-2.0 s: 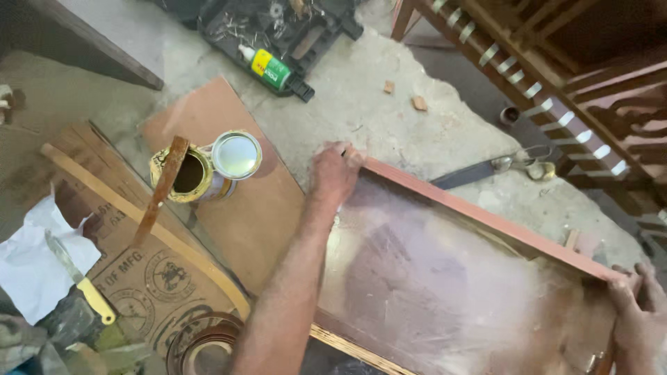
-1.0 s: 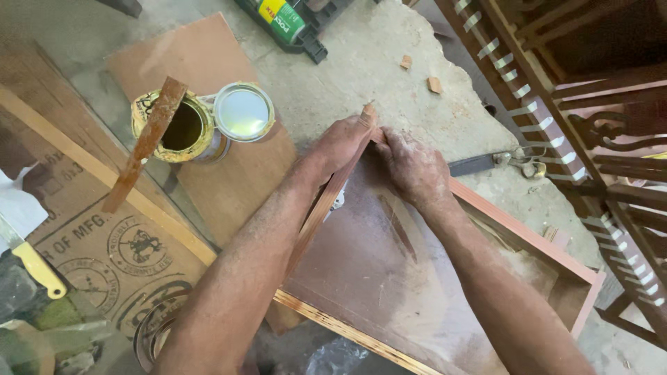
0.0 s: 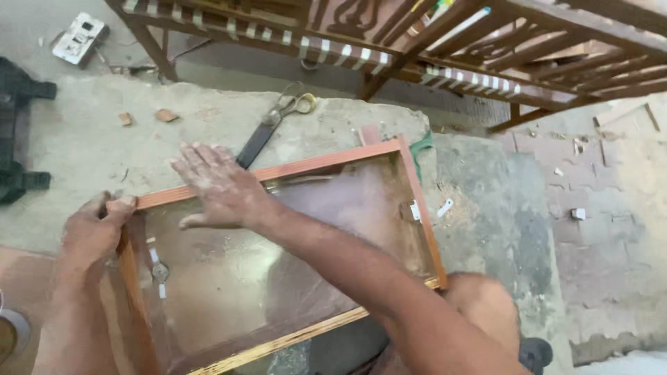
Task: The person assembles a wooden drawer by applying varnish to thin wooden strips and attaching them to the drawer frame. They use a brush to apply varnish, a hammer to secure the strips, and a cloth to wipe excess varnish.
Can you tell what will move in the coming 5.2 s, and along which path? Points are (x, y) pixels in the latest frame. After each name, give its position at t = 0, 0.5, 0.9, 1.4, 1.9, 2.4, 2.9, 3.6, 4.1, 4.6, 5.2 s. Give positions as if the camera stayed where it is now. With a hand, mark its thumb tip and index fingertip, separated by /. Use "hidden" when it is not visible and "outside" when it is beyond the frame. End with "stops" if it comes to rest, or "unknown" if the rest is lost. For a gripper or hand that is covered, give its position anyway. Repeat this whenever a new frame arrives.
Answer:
wooden drawer: (281, 255) (283, 252) (311, 258) (295, 265) stops
left hand: (129, 205)/(118, 202) (125, 205)/(97, 199) (149, 205)/(97, 185) (348, 208)/(319, 159) outside outside outside outside outside outside outside
right hand: (189, 232)/(180, 163) (371, 198)/(390, 150) (396, 187)/(412, 148) (429, 146)/(446, 116) (384, 367)/(385, 323) outside outside outside unknown

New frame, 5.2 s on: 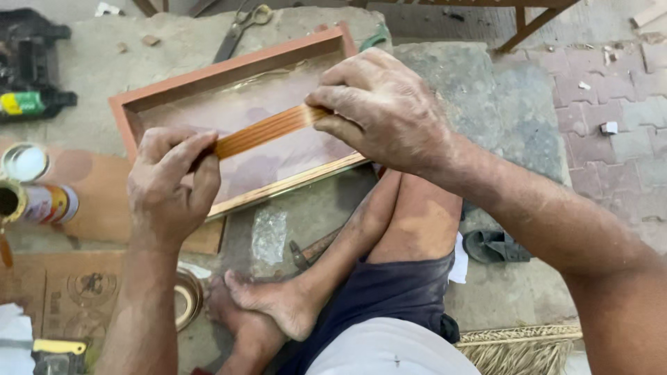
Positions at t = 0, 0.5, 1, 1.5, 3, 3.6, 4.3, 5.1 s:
thin wood-grain edge strip: (245, 139) (273, 181) (281, 173) (281, 174) (296, 167) stops
left hand: (222, 157)/(214, 136) (326, 162)/(325, 155) (337, 157)/(332, 142) (335, 156)/(331, 142) (197, 205)/(200, 181) (168, 204)/(164, 193) (170, 204)/(160, 201) (162, 209)/(161, 205)
right hand: (325, 127)/(322, 101) (388, 145)/(382, 133) (389, 135)/(383, 124) (388, 140)/(381, 128) (392, 144)/(394, 131) stops

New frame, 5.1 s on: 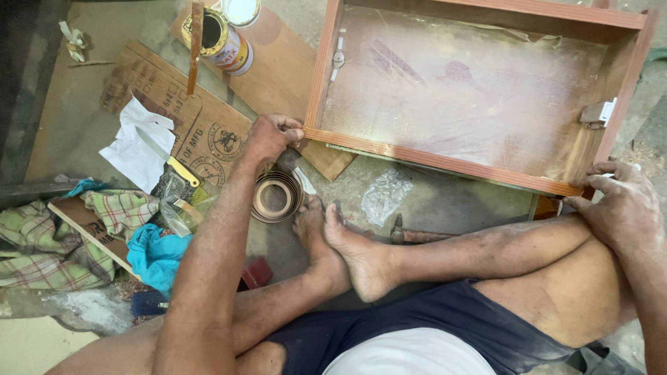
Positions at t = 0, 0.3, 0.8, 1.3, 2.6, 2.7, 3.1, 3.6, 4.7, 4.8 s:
thin wood-grain edge strip: (440, 162) (445, 163) (443, 165) (440, 162) (423, 158) (425, 160) (416, 165) (420, 172) (420, 146) (420, 146)
left hand: (300, 133)/(299, 127) (306, 142)/(308, 128) (303, 138)/(308, 128) (379, 169)/(396, 138) (454, 175)/(476, 144) (458, 177)/(481, 147) (548, 207)/(565, 183) (554, 209)/(580, 179) (453, 165)/(445, 126) (337, 146)/(322, 124)
right hand: (572, 201)/(585, 187) (573, 199)/(588, 185) (571, 200)/(585, 186) (580, 205)/(594, 185) (579, 200)/(581, 186) (579, 201)/(581, 187) (582, 205)/(582, 192) (592, 209)/(607, 171) (362, 217)/(331, 200) (314, 229)/(292, 237)

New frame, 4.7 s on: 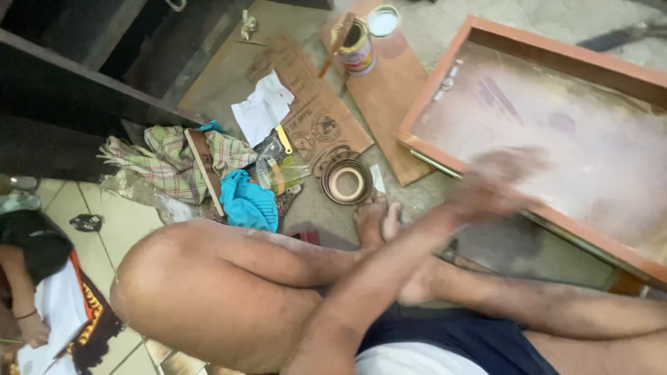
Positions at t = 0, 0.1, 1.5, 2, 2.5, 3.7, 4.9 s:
bunch of blue and green plaid cloths: (248, 201) (248, 201) (156, 183) (181, 155) (338, 170) (324, 195) (538, 174)
wooden drawer: (552, 141) (552, 141) (552, 141) (552, 141) (552, 141) (552, 141) (575, 118)
left hand: (533, 204)/(540, 166) (433, 150)/(427, 129) (132, 155)/(139, 147) (143, 132)/(157, 125) (322, 164)/(345, 149) (329, 191)/(320, 157) (504, 167)/(528, 152)
right hand: (439, 200)/(412, 187) (392, 197)/(362, 206) (397, 187)/(405, 173) (303, 187)/(307, 130) (355, 142)/(359, 149) (341, 158)/(350, 164) (623, 192)/(650, 179)

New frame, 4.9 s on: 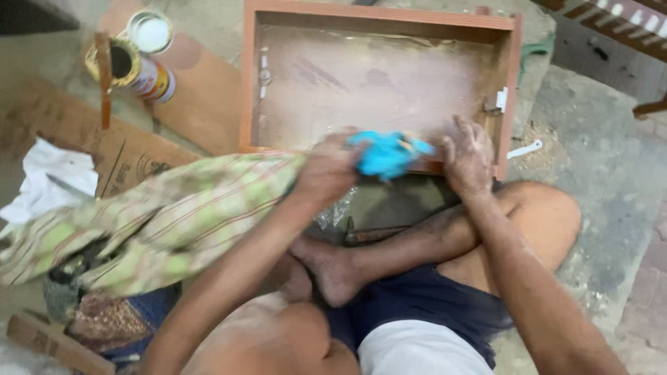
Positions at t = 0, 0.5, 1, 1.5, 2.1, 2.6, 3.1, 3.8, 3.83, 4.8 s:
bunch of blue and green plaid cloths: (380, 156) (371, 165) (298, 165) (357, 169) (380, 165) (252, 192) (267, 169) (284, 210) (303, 221) (523, 167)
wooden drawer: (380, 92) (396, 87) (404, 90) (391, 84) (394, 86) (402, 97) (398, 89) (445, 93) (445, 93) (417, 79)
left hand: (352, 169)/(363, 146) (352, 167)/(363, 151) (273, 168)/(286, 139) (341, 170)/(351, 156) (367, 174)/(372, 165) (213, 187)/(221, 166) (264, 152)/(244, 152) (348, 192)/(366, 165) (358, 196)/(380, 169) (518, 183)/(522, 167)
right hand: (442, 140)/(452, 120) (453, 139)/(467, 114) (446, 143)/(462, 117) (445, 140)/(457, 115) (442, 145)/(457, 120) (444, 151)/(458, 125) (444, 147)/(457, 128) (577, 124)/(570, 106) (573, 122)/(571, 105) (532, 115)/(520, 106)

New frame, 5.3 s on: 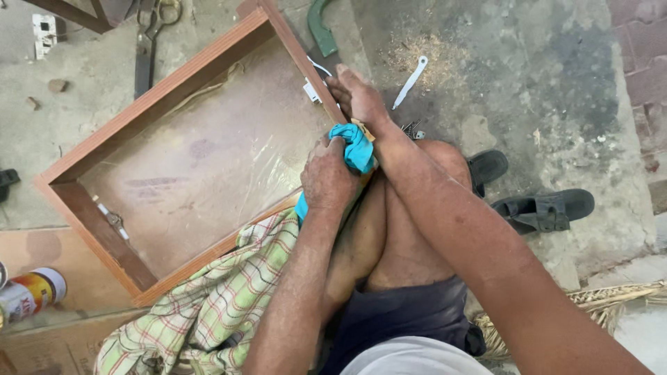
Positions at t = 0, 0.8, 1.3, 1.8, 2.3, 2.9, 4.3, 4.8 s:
bunch of blue and green plaid cloths: (350, 151) (350, 155) (306, 190) (240, 250) (217, 285) (247, 240) (210, 302) (195, 327)
wooden drawer: (203, 158) (205, 163) (223, 162) (226, 177) (194, 188) (255, 144) (214, 190) (220, 187)
left hand: (358, 157)/(341, 142) (348, 174)/(349, 160) (296, 205)/(295, 198) (238, 247)/(238, 243) (191, 300)/(183, 294) (200, 259)/(195, 250) (152, 325)/(142, 321) (85, 353)/(72, 344)
right hand: (345, 66)/(336, 63) (355, 70)/(352, 63) (375, 72)/(371, 66) (365, 88)/(361, 82) (331, 97)/(327, 87) (310, 114)/(306, 108) (354, 100)/(350, 85) (347, 105)/(347, 86)

